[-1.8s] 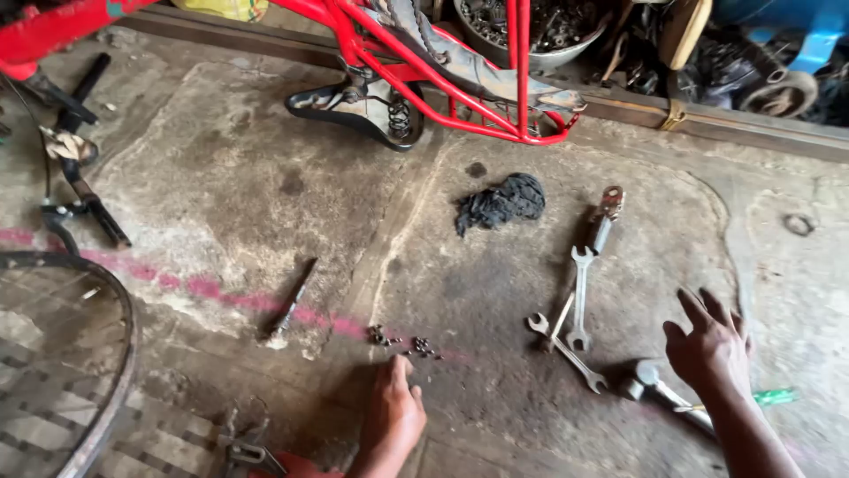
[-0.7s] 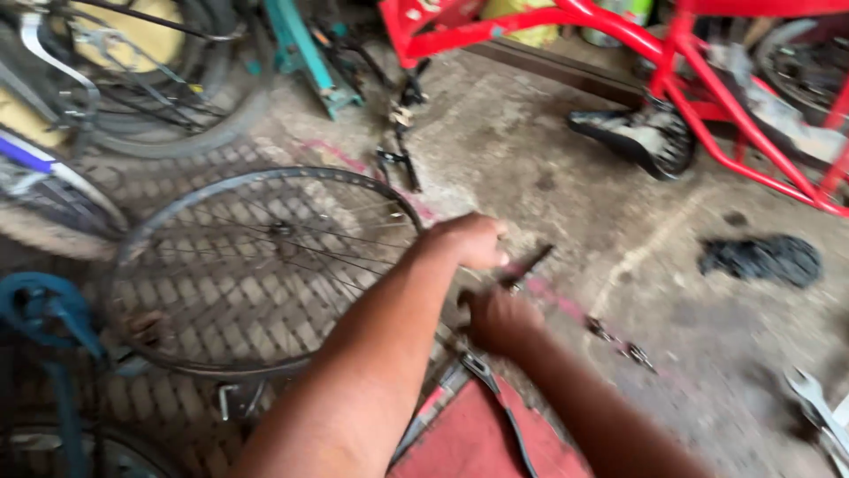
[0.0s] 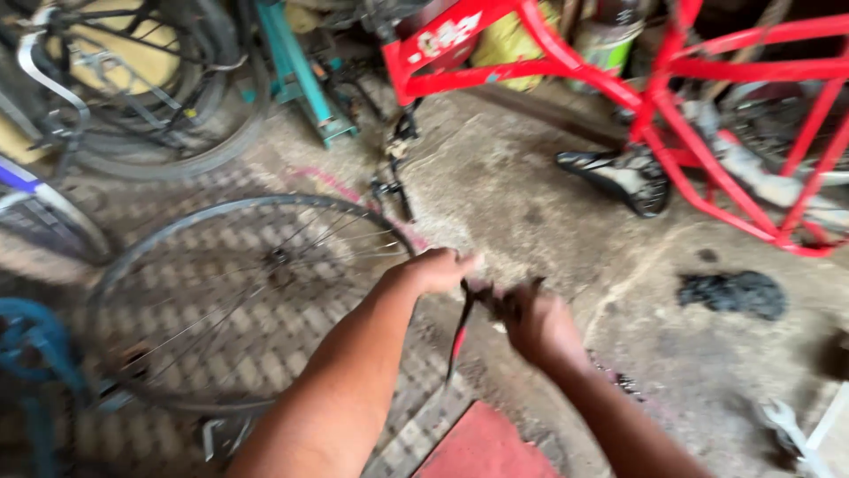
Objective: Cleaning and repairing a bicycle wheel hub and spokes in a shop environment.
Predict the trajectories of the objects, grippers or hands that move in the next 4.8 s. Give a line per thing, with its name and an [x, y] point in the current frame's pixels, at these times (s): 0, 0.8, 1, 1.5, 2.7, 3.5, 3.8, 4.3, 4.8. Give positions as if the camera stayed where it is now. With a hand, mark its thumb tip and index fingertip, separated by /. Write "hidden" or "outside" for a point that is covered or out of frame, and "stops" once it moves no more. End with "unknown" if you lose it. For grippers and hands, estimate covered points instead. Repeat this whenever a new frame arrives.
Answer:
bare spoked bicycle wheel: [265, 285] [265, 285] [265, 285] [265, 285] [265, 285] [265, 285] [265, 285] [265, 285] [297, 274]
red-handled slip-joint pliers: [478, 312] [815, 406] [825, 436] [806, 453] stops
small dark grey rag: [732, 292] [732, 292] [732, 292] [732, 292] [823, 54] [780, 194] outside outside [588, 244]
left hand: [482, 270]/[463, 271] [693, 310]/[684, 287] [618, 284]/[608, 263] [586, 272]/[572, 256] [680, 239]/[655, 197] [842, 90]/outside [816, 102]/[801, 108] [678, 140]/[661, 105] [193, 291]/[147, 272]
right hand: [508, 308]/[511, 299] [783, 397]/[792, 382] [811, 454]/[811, 452] [772, 312]/[780, 293] outside [826, 158]/outside outside outside [587, 191]/[589, 200]

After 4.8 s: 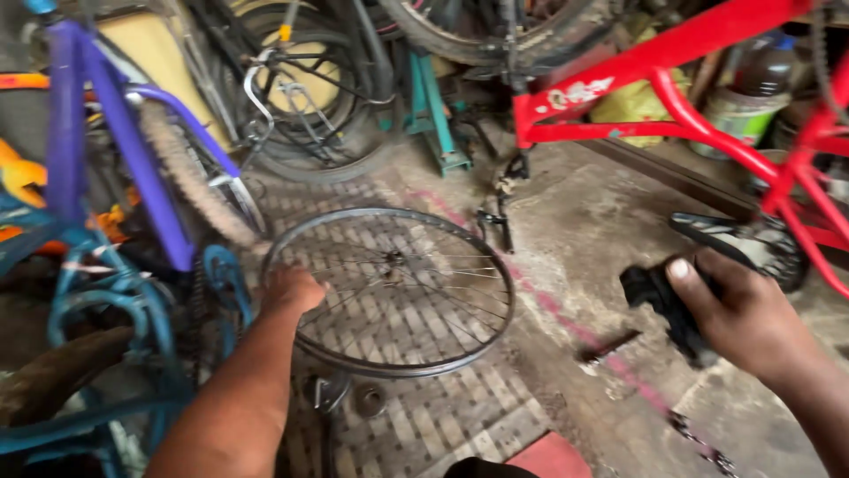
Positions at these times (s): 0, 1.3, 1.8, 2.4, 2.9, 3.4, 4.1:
bare spoked bicycle wheel: [391, 285] [473, 217] [582, 180] [669, 181] [674, 168] [664, 165] [629, 187]
small dark grey rag: [670, 308] [774, 314] outside outside stops
left hand: [325, 282]/[296, 261] [482, 131]/[452, 108] [666, 16]/[621, 16] [807, 51]/[727, 52] [798, 18]/outside [761, 13]/outside [717, 57]/[697, 24]
right hand: [675, 267]/[674, 274] [763, 313]/[770, 292] outside outside [788, 28]/[815, 15] [779, 24]/[786, 24] [759, 73]/[750, 60]

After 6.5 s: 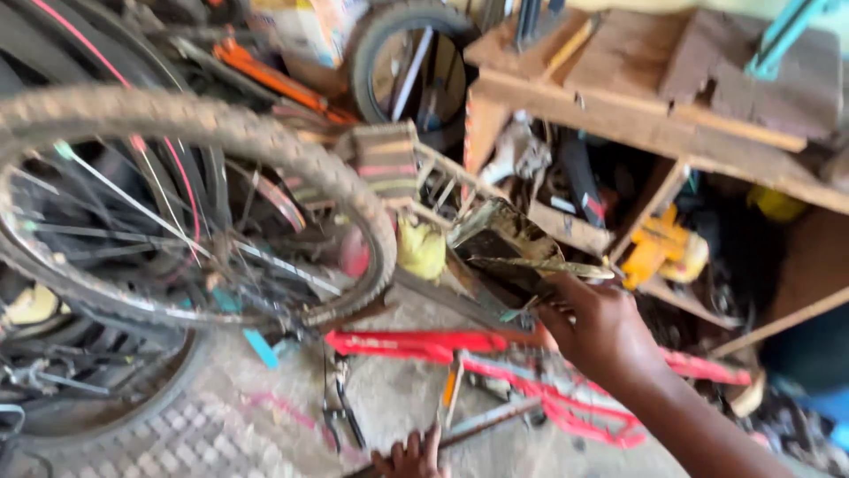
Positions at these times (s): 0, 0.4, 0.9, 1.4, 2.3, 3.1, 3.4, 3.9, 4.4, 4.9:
bare spoked bicycle wheel: [451, 438] outside [421, 471] [432, 431] [429, 471] [453, 437] [466, 430] stops
square greasy tin: [511, 259] [539, 416] outside outside outside outside hidden hidden hidden hidden
thin greasy brush: [557, 267] [592, 432] outside outside outside hidden hidden hidden hidden hidden
left hand: outside/[435, 437] outside/[435, 452] outside/[444, 454] [476, 434]/[458, 414] outside/[458, 447] [473, 410]/[470, 354] [488, 402]/[481, 350] [639, 442]/[666, 403] [641, 446]/[676, 385] [705, 460]/[685, 410]
right hand: [543, 311]/[548, 285] outside/[598, 457] outside outside outside/[534, 475] outside outside outside outside outside

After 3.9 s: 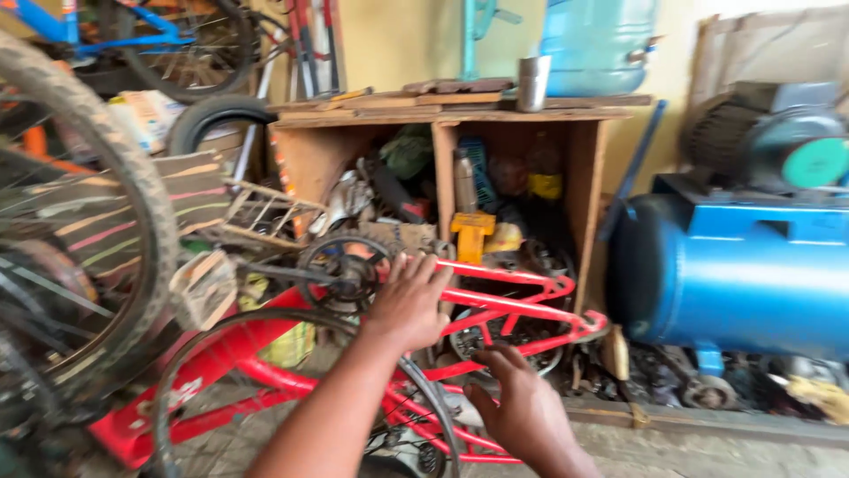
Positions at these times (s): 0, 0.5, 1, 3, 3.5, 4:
clear plastic bottle with yellow label and cap: [544, 170] [544, 170] [544, 170] [504, 172] [460, 168] [417, 168]
left hand: [447, 318]/[446, 265] [475, 352]/[476, 280] [507, 315]/[481, 287] unknown
right hand: [468, 388]/[475, 350] [690, 369]/[704, 332] [636, 290]/[644, 265] [514, 182]/[521, 155] [490, 185]/[475, 148] [511, 223]/[520, 205]

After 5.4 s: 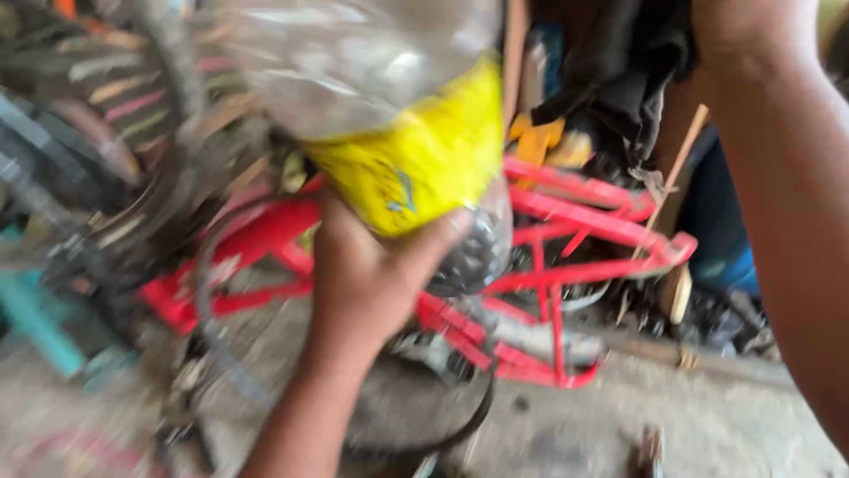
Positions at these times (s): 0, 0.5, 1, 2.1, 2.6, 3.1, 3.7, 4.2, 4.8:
clear plastic bottle with yellow label and cap: [391, 126] outside outside outside outside stops
left hand: [458, 214]/[395, 144] outside outside outside outside outside outside outside outside

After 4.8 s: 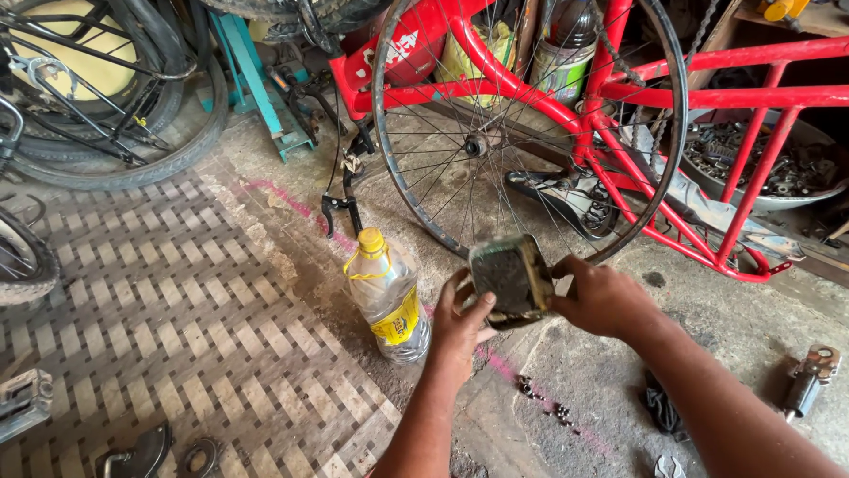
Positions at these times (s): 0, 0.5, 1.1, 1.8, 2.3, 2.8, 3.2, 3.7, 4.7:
bare spoked bicycle wheel: [527, 117] [527, 117] [527, 117] [527, 117] [527, 117] [527, 117] [527, 117] [523, 117] [462, 182]
square greasy tin: [511, 280] [491, 332] [493, 327] [475, 364] [466, 357] [456, 373] [458, 363] stops
thin greasy brush: [531, 313] [489, 339] [484, 339] [472, 370] [463, 345] [475, 343] [491, 328] [490, 310] hidden
clear plastic bottle with yellow label and cap: [390, 299] [390, 299] [287, 292] [155, 335] [131, 347] stops
left hand: [492, 295]/[463, 265] [442, 360]/[428, 362] [301, 292]/[257, 295] [196, 351]/[155, 367] [388, 333]/[383, 337] [531, 138]/[514, 72] [546, 141]/[551, 80] [593, 55]/outside [495, 49]/[384, 28]
right hand: [551, 303]/[554, 279] [525, 326]/[535, 336] [515, 326]/[529, 330] [501, 356]/[507, 357] [498, 348]/[480, 336] [501, 351]/[493, 342] [505, 346]/[496, 339] [500, 330]/[489, 327] [545, 342]/[543, 342]

